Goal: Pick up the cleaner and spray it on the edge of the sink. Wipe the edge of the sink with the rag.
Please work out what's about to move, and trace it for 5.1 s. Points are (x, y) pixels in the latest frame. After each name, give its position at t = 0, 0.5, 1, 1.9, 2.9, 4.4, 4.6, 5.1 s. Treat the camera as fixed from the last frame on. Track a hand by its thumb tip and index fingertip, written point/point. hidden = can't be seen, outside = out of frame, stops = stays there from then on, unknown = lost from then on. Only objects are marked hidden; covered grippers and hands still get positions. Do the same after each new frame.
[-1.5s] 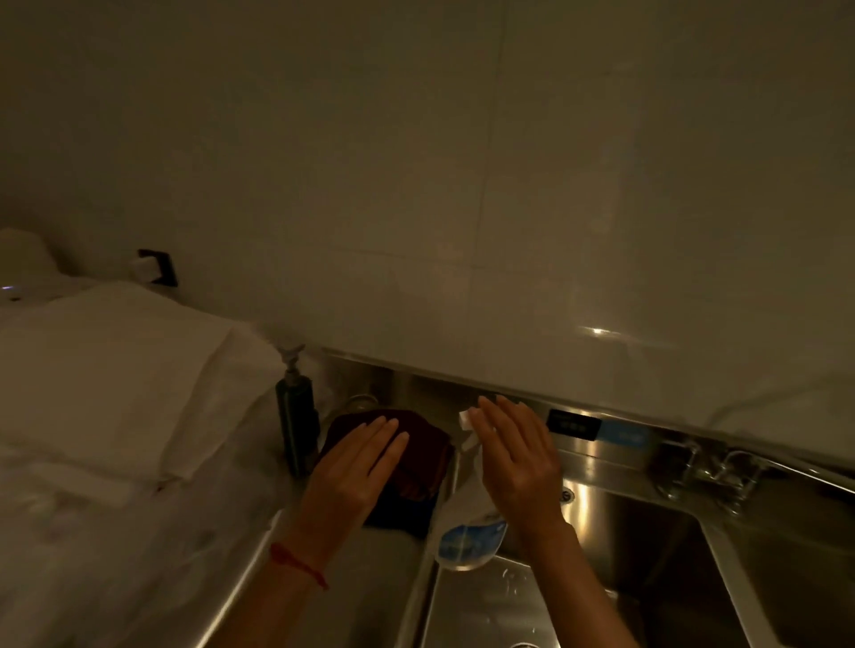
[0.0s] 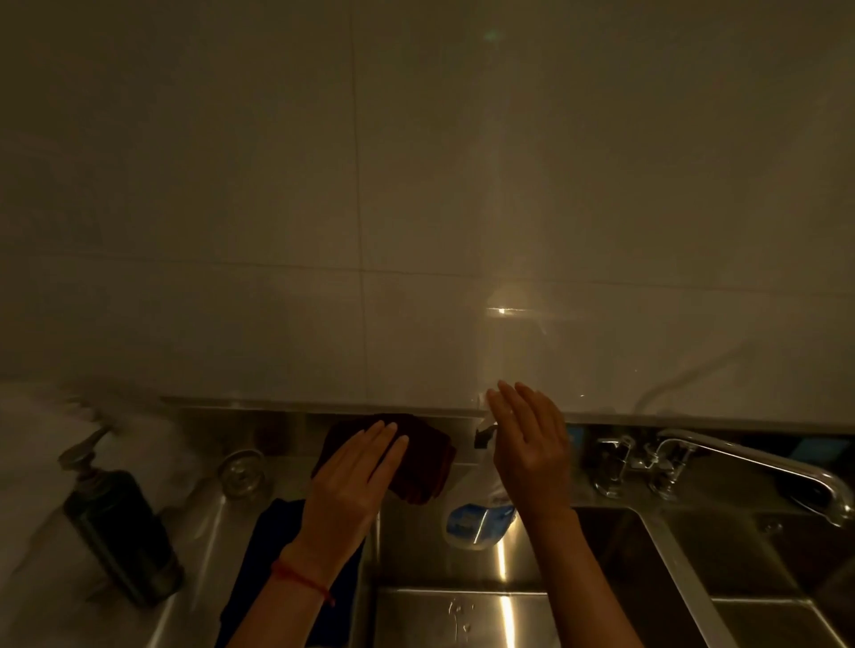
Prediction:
white spray bottle with blue label: (481, 500) (489, 461) (496, 446) (493, 445) (507, 430) stops
dark maroon rag: (394, 454) (413, 430) (417, 425) (421, 417) (395, 426) (409, 459) (411, 467) (416, 473)
left hand: (378, 444)/(397, 437) (411, 421)/(417, 417) (412, 421)/(419, 411) (418, 407)/(423, 406) (391, 453)/(403, 417) (374, 486)/(395, 449) (378, 502)/(398, 466) (377, 542)/(402, 497)
right hand: (511, 410)/(498, 386) (518, 385)/(503, 362) (520, 367)/(504, 357) (511, 371)/(500, 352) (401, 449)/(415, 405) (436, 482)/(423, 442) (441, 488)/(424, 455) (442, 511)/(426, 477)

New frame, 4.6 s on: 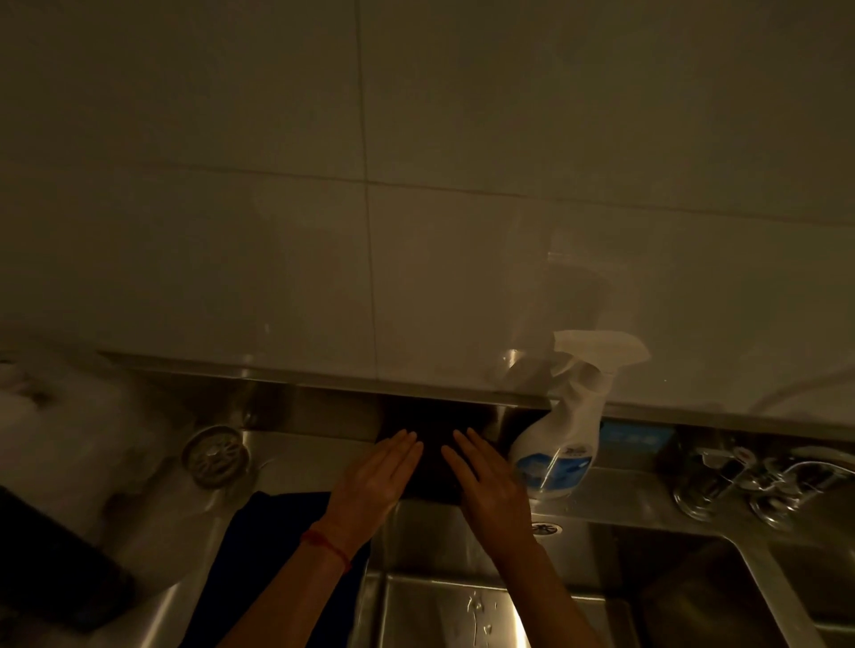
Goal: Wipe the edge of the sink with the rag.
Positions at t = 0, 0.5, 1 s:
left hand: (386, 506)/(415, 462) (384, 553)/(418, 498) (408, 535)/(419, 472)
right hand: (471, 494)/(450, 451) (468, 518)/(450, 475) (461, 533)/(450, 476)

